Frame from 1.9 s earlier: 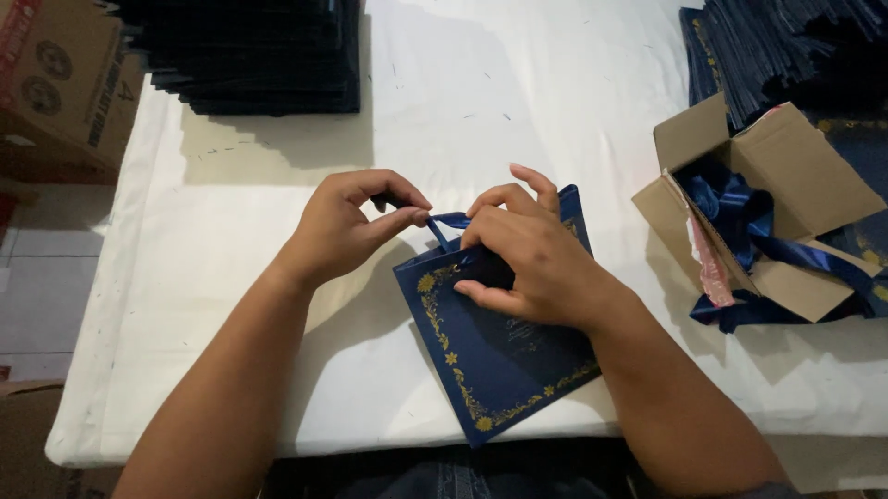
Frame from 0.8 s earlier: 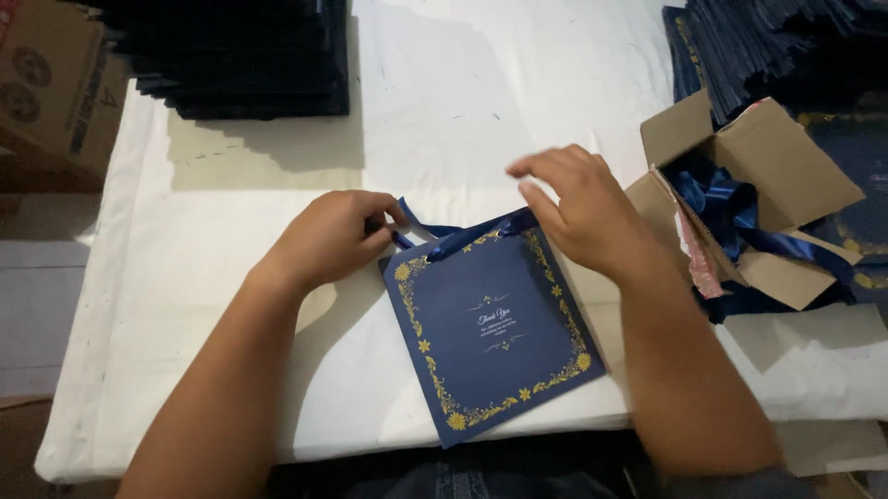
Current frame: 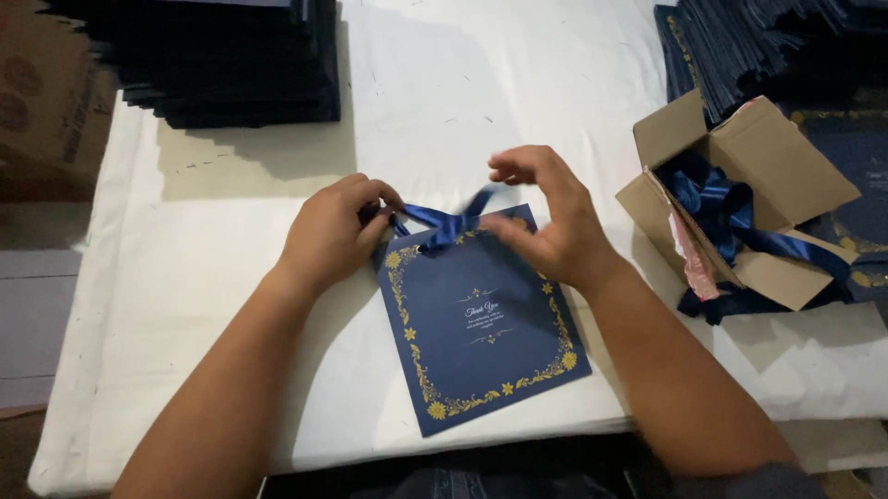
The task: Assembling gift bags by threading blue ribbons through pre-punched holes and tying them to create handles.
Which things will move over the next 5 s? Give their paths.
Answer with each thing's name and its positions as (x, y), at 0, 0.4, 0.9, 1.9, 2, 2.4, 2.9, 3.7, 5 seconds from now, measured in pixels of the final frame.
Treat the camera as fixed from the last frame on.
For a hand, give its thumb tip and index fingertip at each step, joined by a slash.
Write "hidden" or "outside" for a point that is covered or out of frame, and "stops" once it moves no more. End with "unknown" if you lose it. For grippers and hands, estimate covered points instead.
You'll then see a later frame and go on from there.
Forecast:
blue satin ribbon: (447, 225) (444, 223) (433, 215) (444, 198) (442, 200) (438, 192) (448, 193) (438, 180) (450, 187)
left hand: (386, 215)/(396, 204) (379, 192)/(382, 164) (385, 185)/(342, 209) (401, 184)/(398, 189) (403, 180)/(399, 187) (393, 164)/(386, 175) (407, 168)/(399, 177) (385, 153)/(384, 157) (427, 132)/(436, 129)
right hand: (483, 211)/(489, 171) (463, 257)/(466, 164) (520, 172)/(483, 178) (482, 136)/(491, 142) (462, 166)/(482, 176) (469, 173)/(476, 173) (466, 175)/(471, 149) (475, 166)/(473, 136) (460, 161)/(461, 159)

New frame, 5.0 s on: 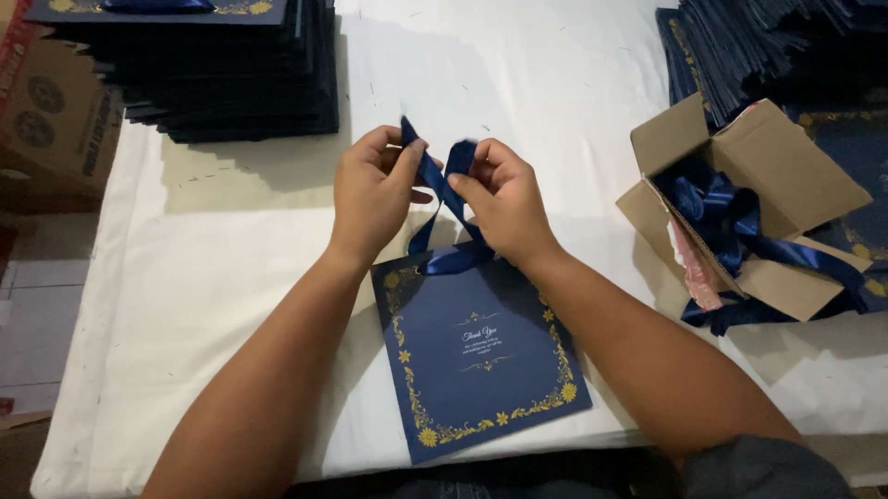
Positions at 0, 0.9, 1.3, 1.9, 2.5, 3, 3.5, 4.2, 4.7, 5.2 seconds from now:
left hand: (420, 147)/(429, 144) (432, 153)/(437, 145) (432, 149)/(447, 151) (435, 147)/(446, 150) (446, 155)/(437, 154) (431, 162)/(442, 160) (446, 186)/(458, 171) (442, 175)/(446, 169) (421, 154)/(427, 148) (423, 159)/(438, 142)
right hand: (454, 175)/(455, 173) (454, 170)/(456, 181) (448, 169)/(456, 173) (456, 165)/(457, 175) (442, 172)/(442, 168) (445, 174)/(450, 169) (441, 187)/(448, 183) (434, 191)/(439, 188) (435, 191)/(433, 188) (437, 185)/(442, 185)

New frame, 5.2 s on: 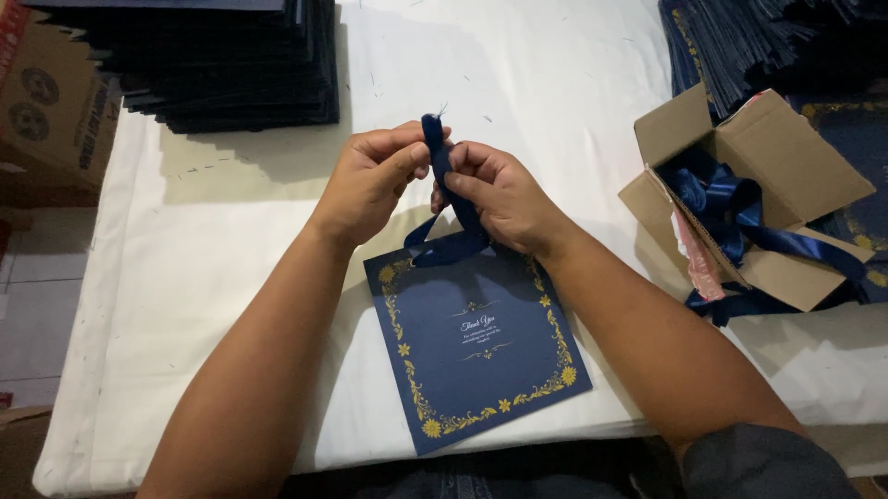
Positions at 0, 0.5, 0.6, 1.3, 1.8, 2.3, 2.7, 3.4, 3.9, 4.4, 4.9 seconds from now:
navy gift bag with gold floral border: (476, 334) (476, 334) (476, 334) (476, 334) (476, 334) (476, 334) (476, 334) (476, 334) (466, 334) (464, 334) (467, 315)
blue satin ribbon: (450, 197) (452, 196) (452, 196) (450, 200) (455, 199) (462, 199) (461, 203) (440, 193) (428, 197) (424, 192) (427, 171)
left hand: (425, 148)/(440, 131) (439, 141)/(436, 125) (439, 138)/(436, 129) (444, 144)/(443, 140) (442, 140)/(443, 142) (432, 141)/(446, 140) (460, 176)/(466, 153) (432, 144)/(432, 149) (430, 137)/(431, 140) (429, 131)/(429, 135) (395, 110)/(402, 113)
right hand: (440, 174)/(444, 174) (444, 169)/(445, 172) (445, 167)/(445, 169) (436, 174)/(443, 159) (445, 156)/(446, 159) (456, 152)/(457, 162) (448, 166)/(454, 170) (435, 181)/(434, 174) (429, 211)/(426, 203) (414, 192)/(421, 171) (441, 182)/(442, 177)

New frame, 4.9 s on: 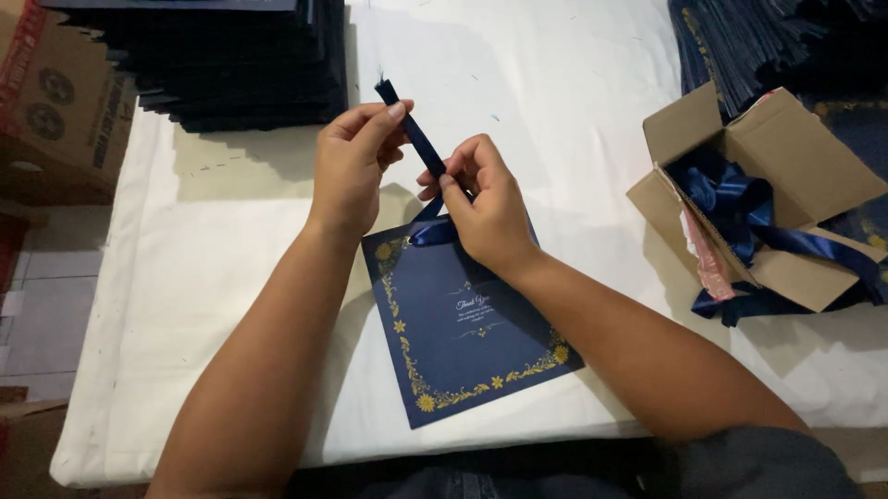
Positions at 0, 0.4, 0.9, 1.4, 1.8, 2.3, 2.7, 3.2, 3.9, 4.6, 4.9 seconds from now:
navy gift bag with gold floral border: (472, 312) (471, 291) (468, 266) (464, 281) (464, 285) (463, 284) (466, 282) stops
blue satin ribbon: (433, 169) (425, 158) (439, 165) (433, 174) (433, 171) (442, 170) (442, 171) (438, 178) (455, 169) stops
left hand: (402, 109)/(408, 112) (399, 105)/(399, 110) (428, 152)/(411, 85) (420, 176)/(434, 76) (433, 165)/(414, 52) (432, 164)/(436, 68) (435, 162)/(442, 74) (436, 148)/(403, 66) (436, 137)/(408, 70) (444, 154)/(450, 151) (439, 145)/(443, 146)
right hand: (446, 180)/(447, 175) (453, 186)/(434, 188) (437, 162)/(446, 166) (437, 179)/(439, 181) (445, 169)/(447, 178) (461, 166)/(450, 170) (449, 165)/(456, 180) (447, 162)/(442, 161) (466, 154)/(456, 152) (460, 162)/(460, 155) (455, 161)/(461, 155)

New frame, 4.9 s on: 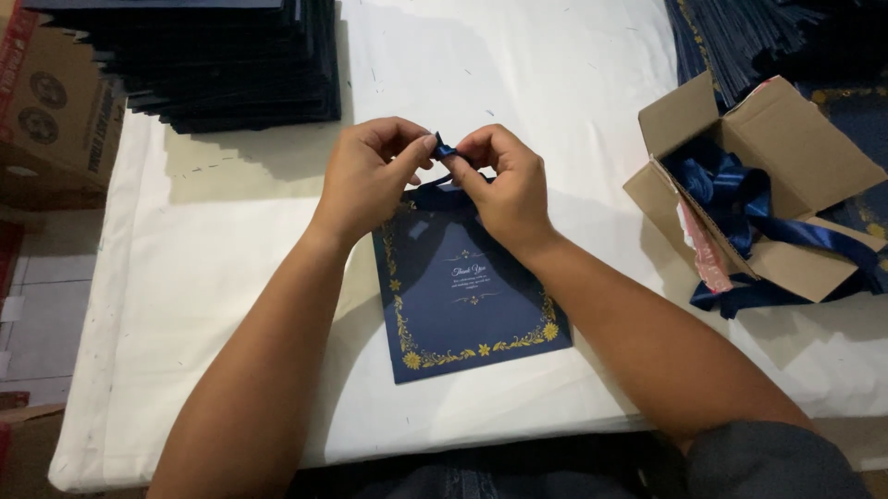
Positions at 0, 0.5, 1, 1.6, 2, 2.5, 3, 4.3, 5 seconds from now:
navy gift bag with gold floral border: (469, 279) (470, 278) (478, 281) (475, 285) (475, 284) (490, 284) (594, 330) (563, 325) (467, 215)
blue satin ribbon: (445, 166) (445, 168) (452, 170) (467, 157) (467, 156) (512, 121) (654, 348) (559, 331) (463, 136)
left hand: (435, 143)/(439, 143) (438, 140)/(441, 141) (431, 140)/(448, 116) (465, 168)/(469, 171) (463, 168)/(467, 173) (450, 188)/(443, 191) (476, 393)/(496, 385) (483, 335)/(475, 311) (409, 153)/(412, 158)
right hand: (451, 159)/(458, 152) (452, 161)/(445, 154) (457, 144)/(450, 155) (463, 138)/(470, 147) (470, 131)/(478, 138) (550, 76)/(553, 84) (807, 278)/(839, 220) (642, 397)/(704, 311) (511, 173)/(521, 180)

